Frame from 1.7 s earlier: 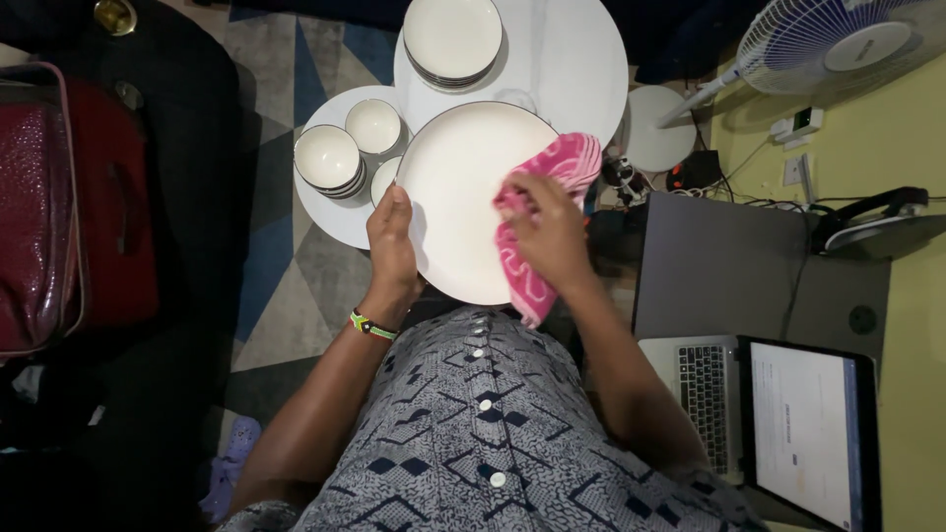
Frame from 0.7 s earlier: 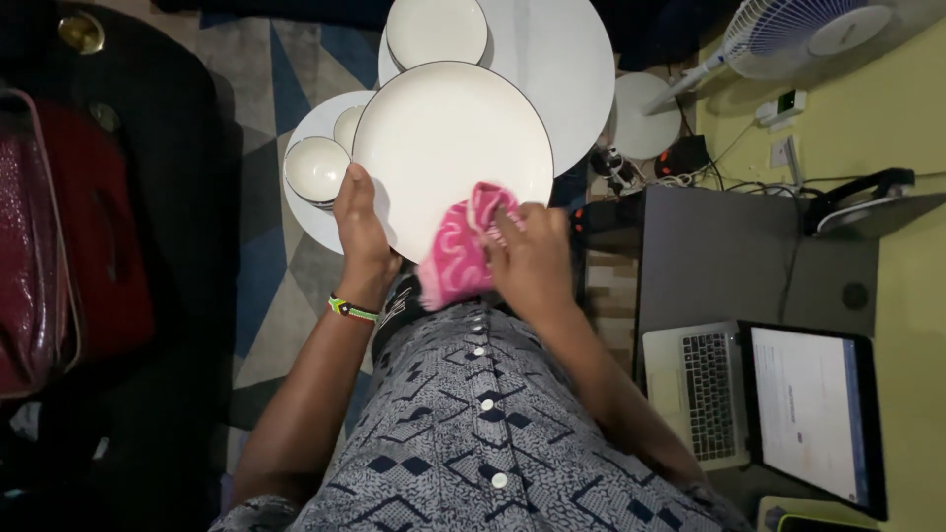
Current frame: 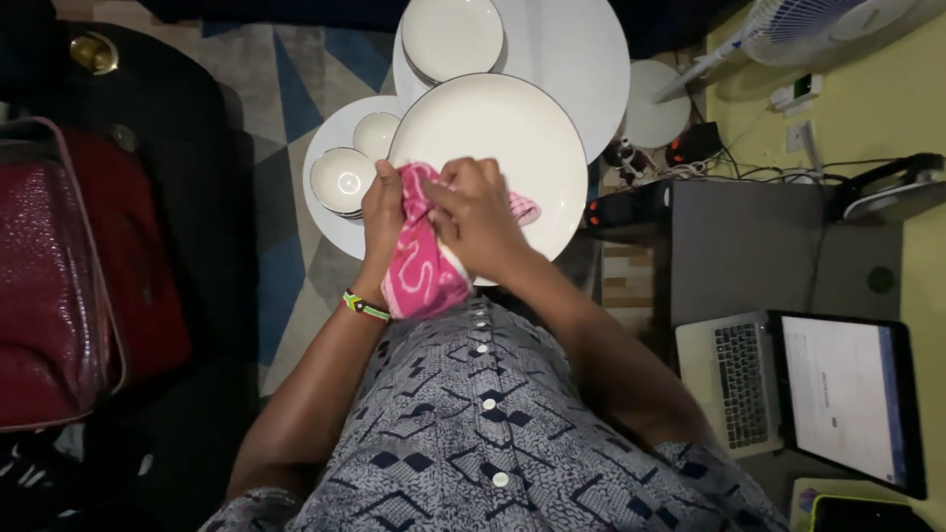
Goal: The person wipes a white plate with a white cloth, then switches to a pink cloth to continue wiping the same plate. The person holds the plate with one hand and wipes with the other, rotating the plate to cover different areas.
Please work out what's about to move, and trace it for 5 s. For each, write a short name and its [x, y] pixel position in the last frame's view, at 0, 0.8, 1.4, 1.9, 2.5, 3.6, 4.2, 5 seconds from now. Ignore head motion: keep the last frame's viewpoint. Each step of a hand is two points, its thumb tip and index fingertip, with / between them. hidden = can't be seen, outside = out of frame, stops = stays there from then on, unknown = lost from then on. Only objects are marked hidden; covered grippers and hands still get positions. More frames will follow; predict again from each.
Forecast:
large white plate with dark rim: [488, 177] [478, 161] [490, 145] [479, 149] [484, 158] [500, 217] [505, 240] [471, 168]
pink patterned cloth: [429, 245] [508, 227] [451, 227] [495, 236] [526, 222] [572, 203] [518, 191] [527, 223]
left hand: [379, 159]/[420, 185] [378, 145]/[412, 134] [381, 142]/[417, 131] [370, 148]/[403, 128] [392, 153]/[417, 136] [418, 152]/[447, 161] [449, 156]/[475, 157] [373, 143]/[399, 127]
right hand: [435, 214]/[421, 189] [556, 196]/[543, 179] [414, 276]/[434, 205] [504, 225]/[494, 197] [545, 198]/[573, 192] [561, 161]/[562, 147] [468, 176]/[489, 142] [543, 179]/[535, 177]

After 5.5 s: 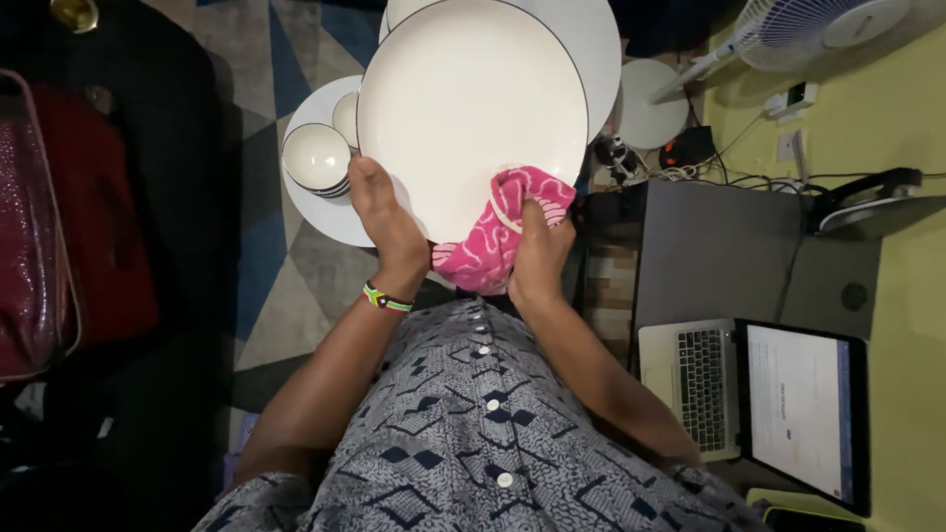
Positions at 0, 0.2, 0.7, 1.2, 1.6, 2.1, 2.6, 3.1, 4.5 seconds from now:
large white plate with dark rim: [471, 121] [466, 126] [488, 193] [499, 217] [476, 161] [429, 102] [443, 106] [486, 140] [502, 156]
pink patterned cloth: [503, 233] [515, 221] [574, 199] [574, 182] [555, 163] [466, 215] [576, 193] [458, 132] [482, 182]
left hand: [364, 158]/[391, 160] [382, 181]/[385, 154] [401, 130]/[436, 136] [464, 107]/[466, 154] [387, 102]/[417, 130] [322, 113]/[360, 109] [336, 120]/[370, 109] [386, 145]/[405, 140] [405, 153]/[423, 182]
right hand: [526, 203]/[517, 196] [535, 189]/[529, 188] [560, 163]/[558, 158] [539, 153]/[545, 154] [544, 127]/[543, 129] [478, 198]/[483, 204] [599, 152]/[621, 137] [446, 192]/[427, 149] [457, 120]/[455, 94]

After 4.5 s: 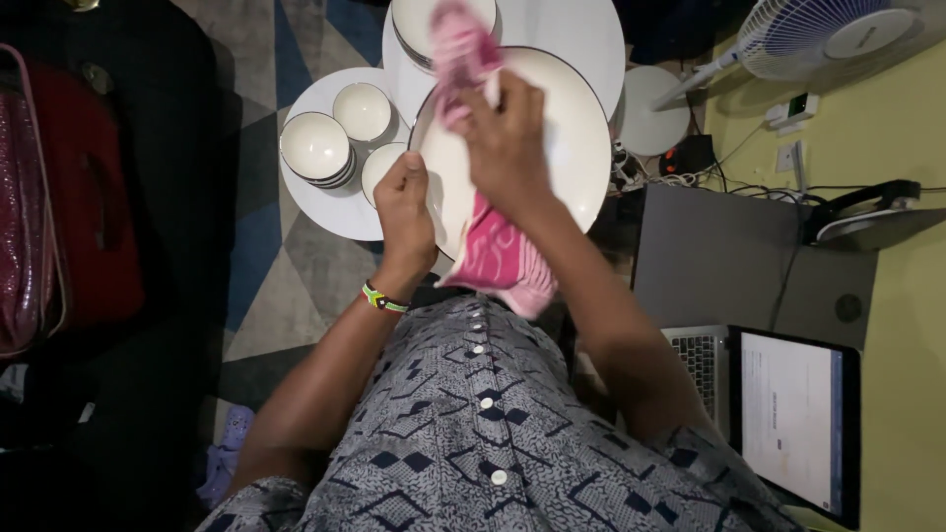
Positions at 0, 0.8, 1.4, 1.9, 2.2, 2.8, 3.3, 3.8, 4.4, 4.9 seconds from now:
large white plate with dark rim: [508, 160] [520, 172] [487, 150] [481, 121] [486, 127] [509, 177] [486, 122] [505, 238] [514, 165] [508, 116]
pink patterned cloth: [488, 185] [454, 187] [534, 206] [497, 268] [615, 245] [607, 164] [528, 217] [563, 201] [586, 185] [567, 180]
left hand: [411, 153]/[428, 184] [405, 155]/[428, 184] [385, 138]/[413, 139] [355, 122]/[397, 108] [357, 122]/[405, 107] [400, 133]/[442, 136] [379, 116]/[410, 133] [465, 164]/[465, 190] [423, 113]/[455, 122] [407, 155]/[422, 136]
right hand: [464, 122]/[463, 96] [439, 209]/[426, 167] [530, 195]/[546, 162] [537, 247]/[516, 256] [717, 221]/[696, 194] [619, 170]/[626, 142] [538, 203]/[531, 193] [549, 186]/[555, 179] [591, 156]/[584, 146] [556, 191]/[558, 168]

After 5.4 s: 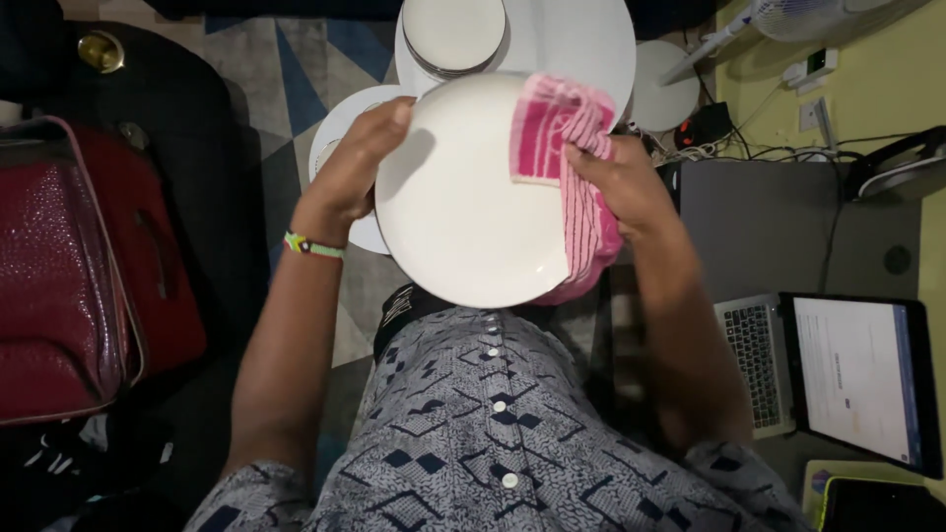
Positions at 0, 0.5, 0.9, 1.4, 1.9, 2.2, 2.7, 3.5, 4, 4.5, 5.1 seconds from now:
large white plate with dark rim: [486, 189] [485, 134] [457, 103] [464, 80] [506, 124] [499, 141] [495, 198] [490, 204] [497, 167] [516, 184] [513, 202]
pink patterned cloth: [571, 170] [571, 128] [508, 190] [484, 223] [667, 125] [664, 123] [638, 167] [634, 188] [556, 241] [532, 154] [508, 179]
left hand: [407, 107]/[436, 119] [374, 84]/[421, 95] [344, 106]/[382, 86] [331, 108]/[370, 81] [379, 101]/[418, 89] [335, 97]/[418, 90] [396, 115]/[451, 145] [411, 162]/[428, 126] [446, 182]/[445, 143] [480, 204]/[478, 162] [487, 216]/[489, 172]
right hand: [567, 151]/[557, 154] [573, 118]/[560, 119] [514, 180]/[507, 167] [484, 208]/[480, 185] [660, 133]/[605, 110] [577, 173]/[586, 130] [626, 163]/[639, 123] [622, 191]/[629, 155] [525, 252]/[521, 221] [503, 153]/[538, 91] [501, 167]/[507, 98]

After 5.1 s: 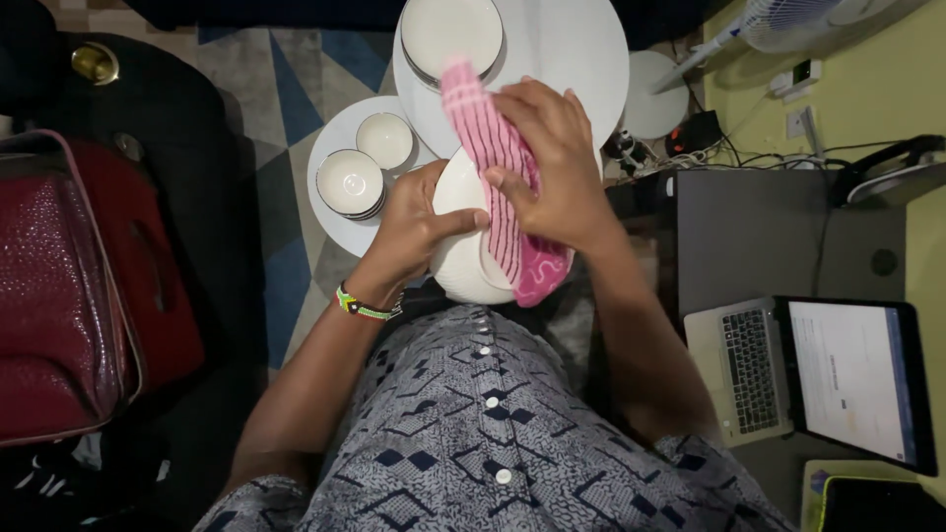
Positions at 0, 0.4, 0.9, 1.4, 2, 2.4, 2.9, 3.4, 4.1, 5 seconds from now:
large white plate with dark rim: [510, 207] [515, 209] [522, 215] [520, 212] [515, 181] [490, 118] [502, 167] [501, 198] [480, 163] [467, 151]
pink patterned cloth: [506, 185] [523, 191] [536, 201] [551, 195] [570, 208] [531, 227] [607, 188] [605, 173] [493, 157] [474, 176]
left hand: [485, 221]/[487, 178] [495, 220]/[496, 180] [505, 222]/[504, 184] [503, 230]/[504, 193] [487, 200]/[484, 159] [463, 167]/[446, 122] [433, 167]/[450, 128] [444, 207]/[458, 162] [424, 193]/[433, 142] [403, 169]/[416, 136]
right hand: [498, 173]/[503, 106] [524, 176]/[522, 99] [541, 166]/[525, 110] [560, 140]/[555, 111] [614, 89]/[577, 96] [590, 141]/[536, 128] [622, 91]/[576, 106] [609, 102]/[582, 99] [452, 190]/[447, 123] [439, 226]/[437, 181]

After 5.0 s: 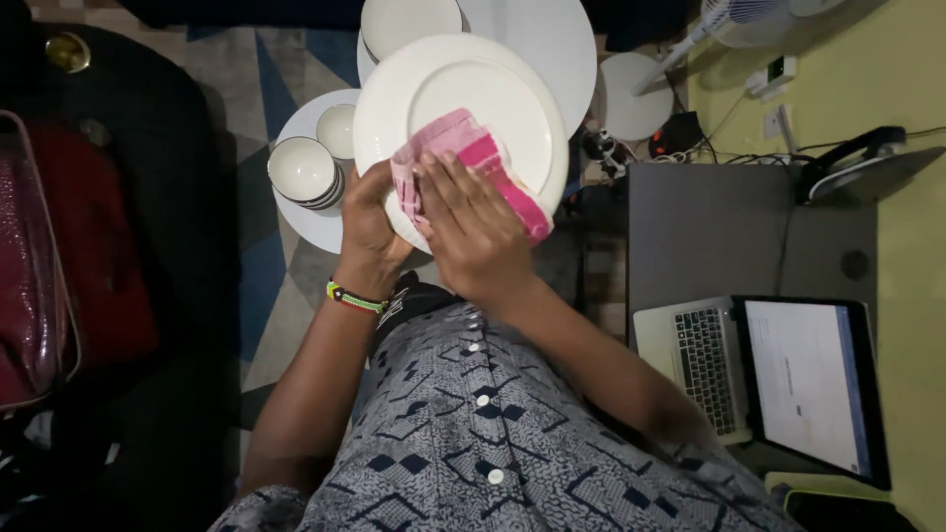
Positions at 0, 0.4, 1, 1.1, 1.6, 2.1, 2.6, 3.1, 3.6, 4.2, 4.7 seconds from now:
large white plate with dark rim: [460, 145] [461, 147] [478, 170] [479, 179] [477, 199] [433, 144] [480, 100] [470, 117] [458, 129] [473, 137] [451, 154]
pink patterned cloth: [467, 170] [497, 172] [482, 173] [479, 188] [520, 214] [528, 176] [475, 281] [521, 196] [539, 174] [571, 179] [553, 205]
left hand: [394, 161]/[408, 128] [404, 162]/[410, 118] [424, 199]/[440, 161] [427, 202]/[443, 160] [430, 214]/[454, 178] [395, 166]/[398, 126] [496, 184]/[493, 151] [505, 201]/[489, 140] [478, 215]/[503, 168] [419, 192]/[400, 153] [348, 158]/[390, 143]
right hand: [430, 219]/[429, 174] [488, 198]/[481, 159] [445, 155]/[427, 107] [440, 149]/[410, 113] [457, 73]/[454, 82] [545, 122]/[530, 106] [505, 157]/[472, 165] [550, 123]/[519, 122] [520, 149]/[527, 118] [546, 160]/[544, 137] [545, 150]/[528, 140]

